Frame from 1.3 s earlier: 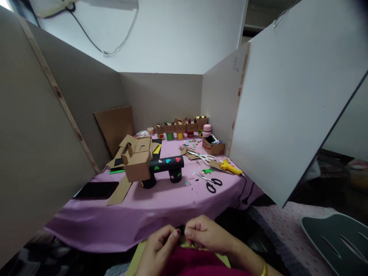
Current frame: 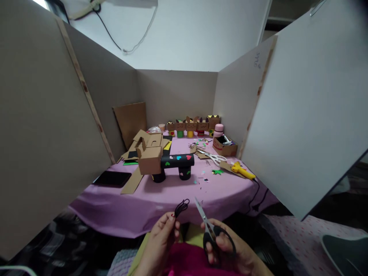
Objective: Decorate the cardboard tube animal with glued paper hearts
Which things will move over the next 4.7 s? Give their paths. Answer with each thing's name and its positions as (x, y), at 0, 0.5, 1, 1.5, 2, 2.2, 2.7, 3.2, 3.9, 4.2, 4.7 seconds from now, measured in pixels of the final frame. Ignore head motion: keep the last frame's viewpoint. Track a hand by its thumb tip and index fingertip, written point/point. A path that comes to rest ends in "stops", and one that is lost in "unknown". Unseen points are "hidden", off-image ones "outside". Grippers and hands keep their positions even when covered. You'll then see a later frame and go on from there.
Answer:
black-handled scissors: (209, 228) (199, 233) (202, 224) (205, 224) (205, 227) (204, 228) (207, 225) (202, 235) (209, 224) (210, 225) (209, 228)
black yarn bundle: (181, 208) (178, 208) (185, 213) (188, 215) (188, 215) (186, 215) (180, 211) (182, 214) (191, 221) (189, 219) (188, 217)
left hand: (178, 216)/(177, 219) (176, 216)/(177, 219) (184, 222)/(184, 229) (185, 223)/(184, 232) (185, 223)/(184, 231) (183, 221)/(182, 228) (173, 218)/(174, 220) (177, 222)/(177, 224) (187, 226)/(185, 236) (185, 223)/(183, 233) (183, 222)/(181, 230)
right hand: (218, 243)/(203, 228) (210, 247)/(193, 239) (208, 231)/(193, 224) (212, 222)/(199, 227) (213, 226)/(199, 231) (213, 226)/(199, 232) (210, 230)/(202, 228) (211, 250)/(197, 241) (216, 227)/(203, 230) (213, 228)/(205, 234) (214, 229)/(203, 238)

